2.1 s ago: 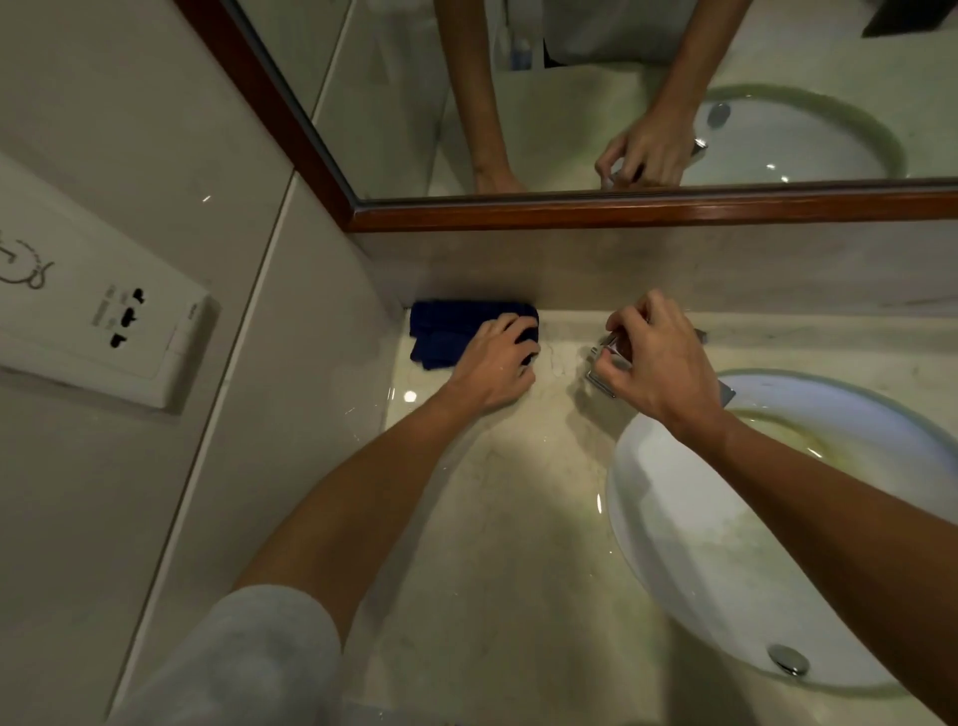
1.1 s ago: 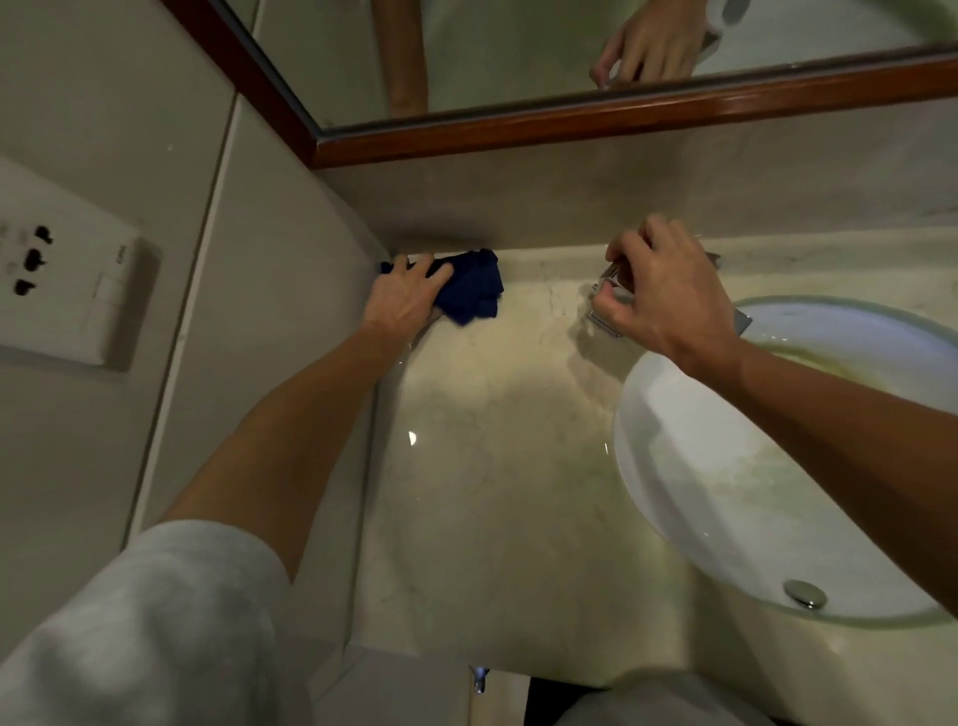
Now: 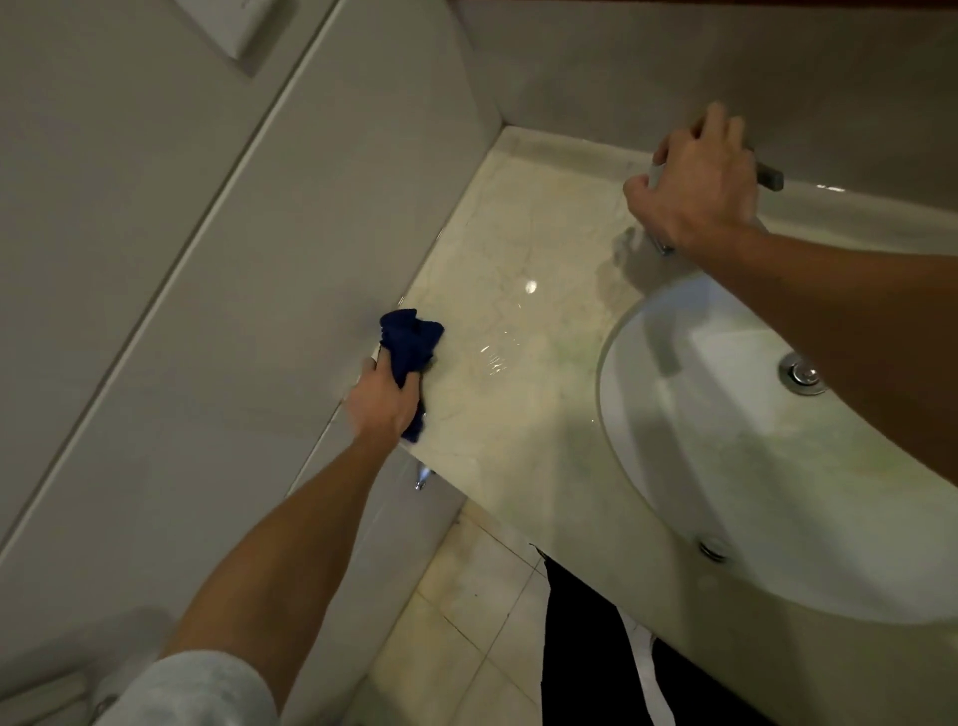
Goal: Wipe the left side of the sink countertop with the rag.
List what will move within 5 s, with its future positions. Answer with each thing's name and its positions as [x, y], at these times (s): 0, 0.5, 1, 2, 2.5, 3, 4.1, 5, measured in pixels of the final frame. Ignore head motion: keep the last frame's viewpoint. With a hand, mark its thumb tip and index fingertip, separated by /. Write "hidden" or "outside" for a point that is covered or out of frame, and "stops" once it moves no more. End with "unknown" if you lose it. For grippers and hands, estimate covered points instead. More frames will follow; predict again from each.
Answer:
dark blue rag: [407, 353] [543, 437] [622, 402] [548, 330] [603, 343] [499, 187] [553, 196] [599, 222]
left hand: [412, 367]/[390, 354] [554, 464]/[514, 439] [604, 419]/[609, 419] [547, 355]/[528, 337] [583, 361]/[591, 366] [486, 194]/[480, 190] [542, 218]/[538, 210] [603, 231]/[593, 214]
right hand: [642, 174]/[678, 162] [646, 175]/[681, 162] [651, 177]/[672, 170] [636, 179]/[667, 163] [640, 178]/[668, 166] [640, 177]/[663, 163] [644, 175]/[665, 161] [663, 149]/[676, 163]

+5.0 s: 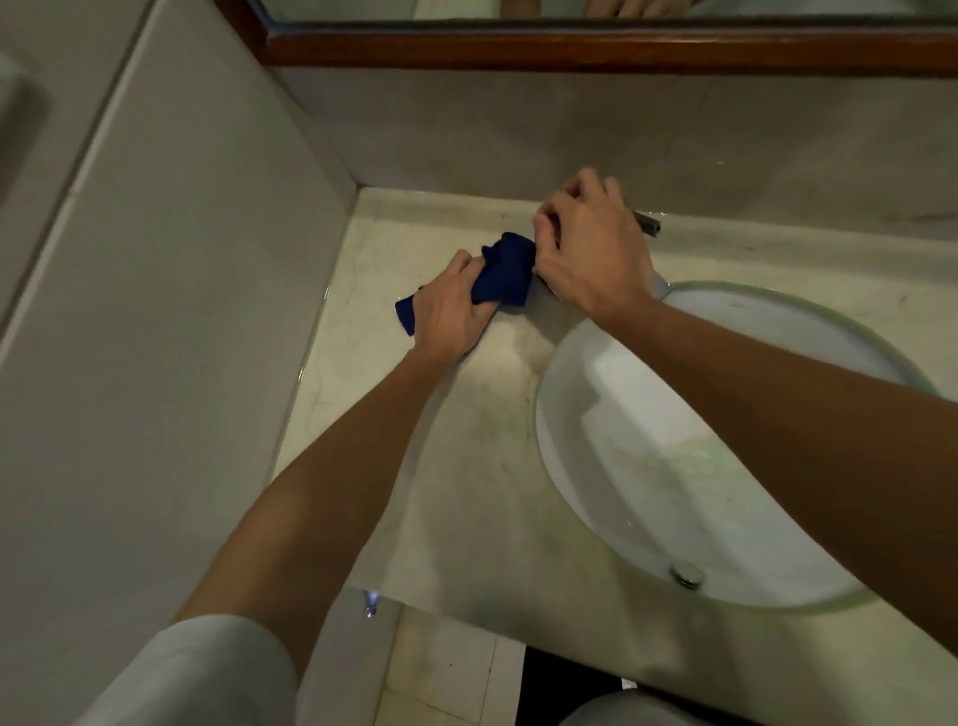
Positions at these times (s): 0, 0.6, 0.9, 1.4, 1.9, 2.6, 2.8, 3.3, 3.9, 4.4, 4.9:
dark blue rag: [491, 278] [543, 457] [383, 495] [669, 583] [582, 543] [426, 471] [427, 463] [409, 437] [378, 443] [415, 208] [420, 210]
left hand: [499, 288]/[482, 270] [535, 467]/[535, 465] [380, 502]/[367, 509] [684, 610]/[644, 581] [570, 528]/[584, 524] [425, 461]/[424, 447] [377, 447]/[352, 414] [460, 449]/[396, 423] [380, 398]/[376, 396] [410, 262]/[412, 221] [401, 234]/[401, 200]
right hand: [547, 212]/[557, 220] [542, 232]/[557, 216] [570, 264]/[563, 224] [565, 265]/[559, 223] [568, 259]/[560, 216] [569, 260]/[556, 219] [568, 257]/[555, 218] stops

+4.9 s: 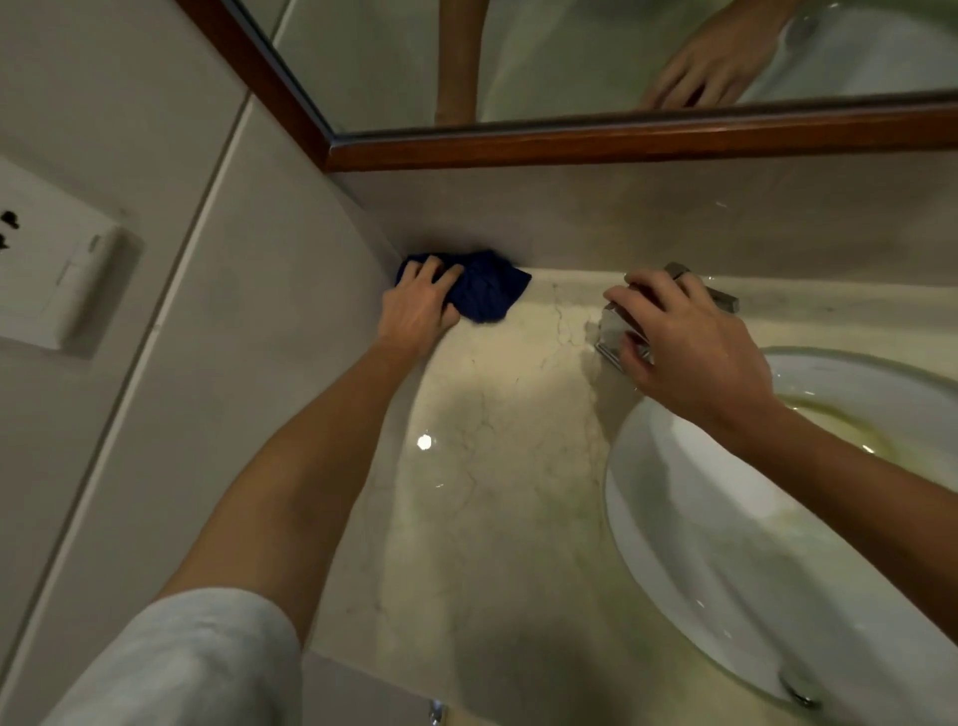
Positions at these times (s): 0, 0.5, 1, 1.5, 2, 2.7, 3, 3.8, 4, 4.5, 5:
dark blue rag: [469, 284] [436, 394] [385, 603] [709, 650] [692, 676] [475, 318] [551, 281] [500, 473] [568, 583] [552, 402] [532, 291]
left hand: [450, 309]/[449, 275] [420, 425]/[409, 386] [404, 636]/[375, 624] [767, 684]/[714, 669] outside/[678, 684] [491, 338]/[461, 319] [563, 304]/[542, 272] [513, 518]/[490, 488] [597, 652]/[564, 603] [591, 423]/[552, 404] [556, 300]/[521, 282]

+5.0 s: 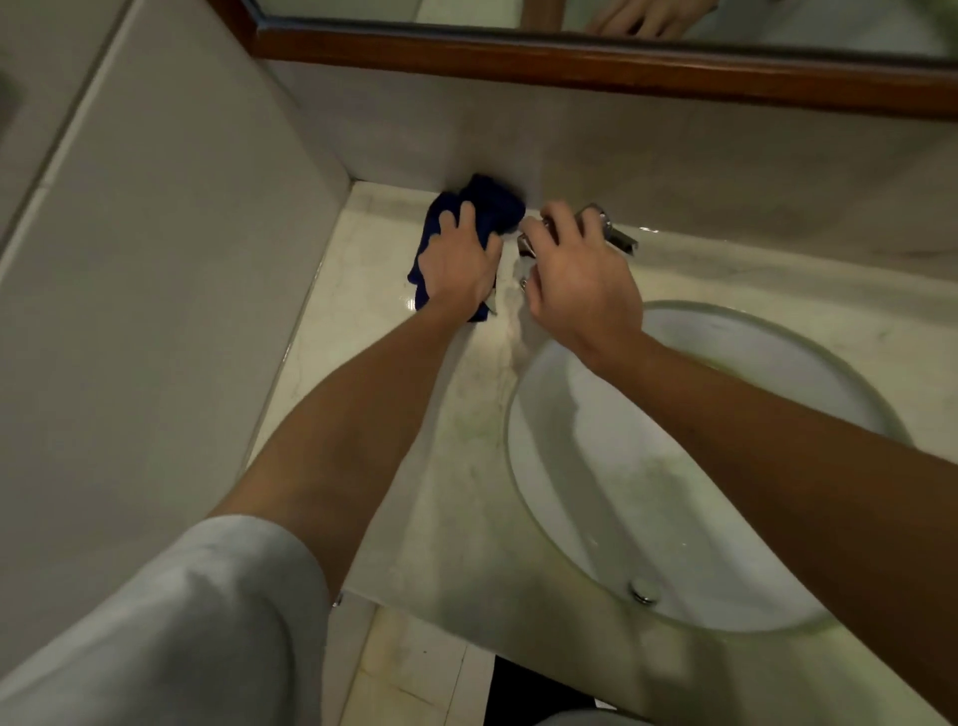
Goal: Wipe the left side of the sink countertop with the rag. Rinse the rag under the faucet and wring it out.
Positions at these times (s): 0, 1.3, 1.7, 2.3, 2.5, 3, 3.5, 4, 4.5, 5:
dark blue rag: [469, 222] [543, 468] [601, 399] [609, 348] [604, 346] [611, 362] [620, 380] [604, 369] [631, 394] [617, 374]
left hand: [490, 233]/[460, 212] [514, 447]/[530, 433] [639, 419]/[607, 382] [631, 360]/[606, 347] [610, 368]/[599, 354] [606, 363]/[602, 344] [666, 393]/[630, 358] [645, 375]/[612, 350] [663, 419]/[595, 345] [628, 378]/[612, 357]
right hand: [546, 274]/[541, 232] [541, 275]/[540, 229] [533, 269]/[535, 224] [611, 194]/[598, 177] [608, 234]/[600, 225] [679, 237]/[667, 246] [607, 302]/[585, 348] [610, 357]/[570, 378] [616, 356]/[612, 335] [668, 317]/[654, 299]

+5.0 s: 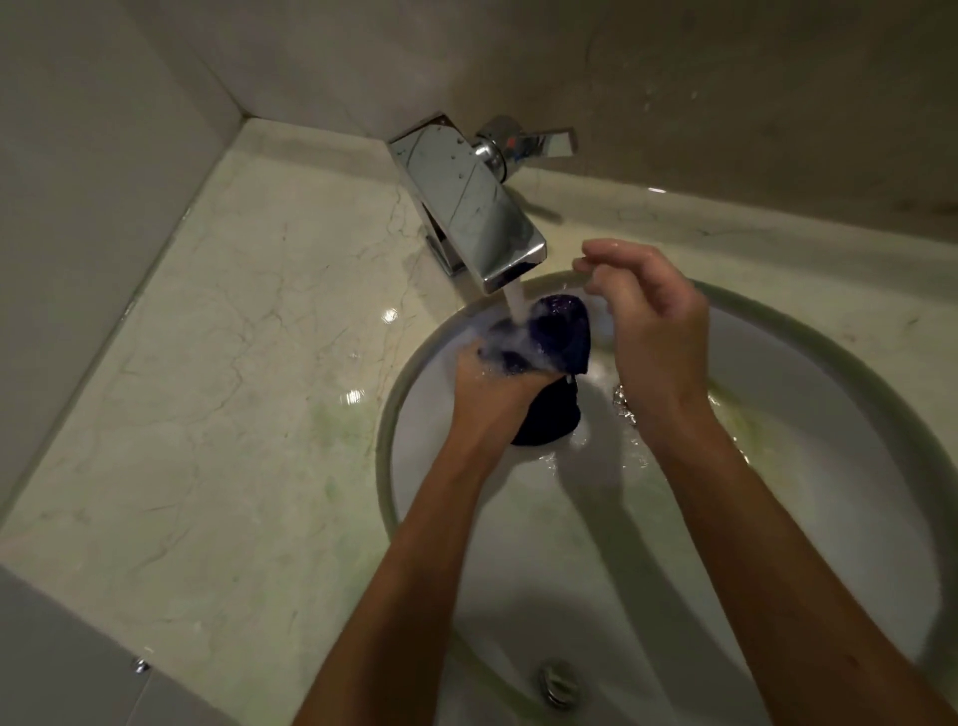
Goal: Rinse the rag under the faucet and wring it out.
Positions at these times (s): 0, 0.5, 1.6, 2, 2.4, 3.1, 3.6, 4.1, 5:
dark blue rag: [545, 364] [536, 379] [614, 444] [586, 445] [585, 441] [636, 455] [645, 464] [599, 441] [632, 446]
chrome faucet handle: [546, 144] [543, 147] [535, 160] stops
left hand: [561, 372]/[537, 339] [569, 378]/[549, 343] [604, 320]/[608, 334] [609, 385]/[590, 396] [596, 364]/[580, 380] [575, 359]/[611, 363] [618, 345]/[617, 344] [616, 353]/[613, 386] [646, 364]/[632, 385]
right hand: [602, 272]/[584, 248] [574, 189]/[569, 124] [630, 530]/[568, 488] [569, 483]/[597, 494] [570, 512]/[600, 448] [648, 447]/[609, 507] [662, 491]/[558, 486] [564, 468]/[601, 495] [611, 493]/[632, 480]

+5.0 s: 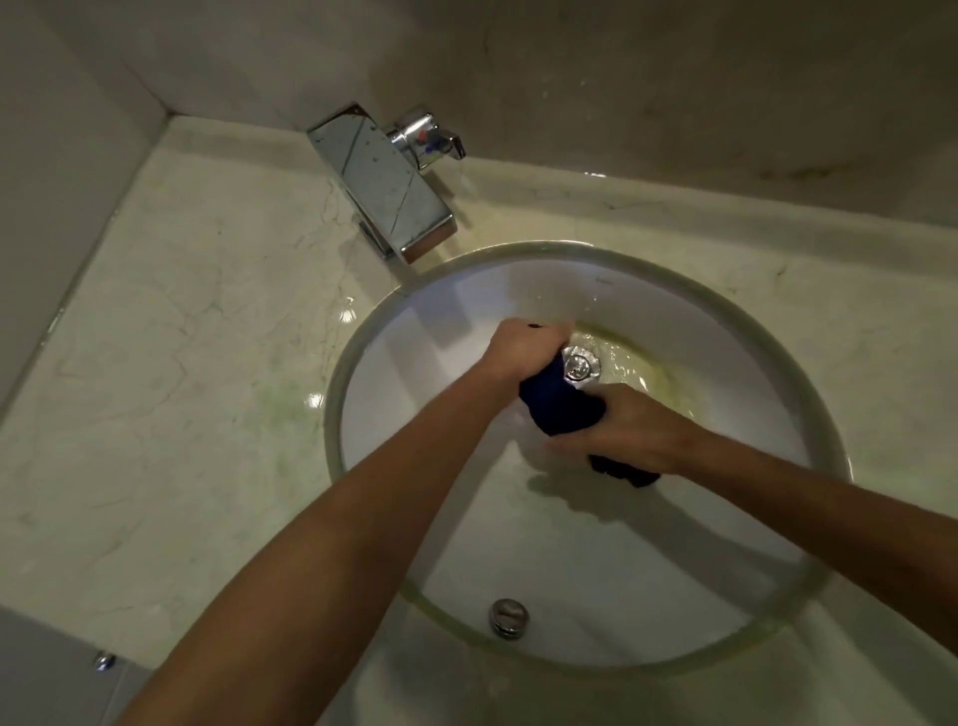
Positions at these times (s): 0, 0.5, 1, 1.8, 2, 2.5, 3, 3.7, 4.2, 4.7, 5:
dark blue rag: [563, 404] [598, 427] [561, 431] [531, 462] [526, 452] [603, 354] [698, 368] [852, 337] outside [936, 407] [946, 330]
left hand: [572, 330]/[562, 350] [538, 330]/[571, 302] [568, 288]/[576, 330] [540, 396]/[533, 397] [535, 385]/[531, 381] [559, 327]/[595, 390] [687, 330]/[668, 337] [769, 305]/[740, 347] outside/[939, 321] [831, 323]/[825, 317] [832, 215]/[734, 231]
right hand: [544, 444]/[564, 433] [618, 466]/[511, 459] [532, 439]/[526, 466] [550, 501]/[561, 460] [553, 478]/[554, 442] [612, 424]/[682, 313] [675, 382]/[675, 337] [901, 355]/[940, 293] outside [949, 341]/outside outside

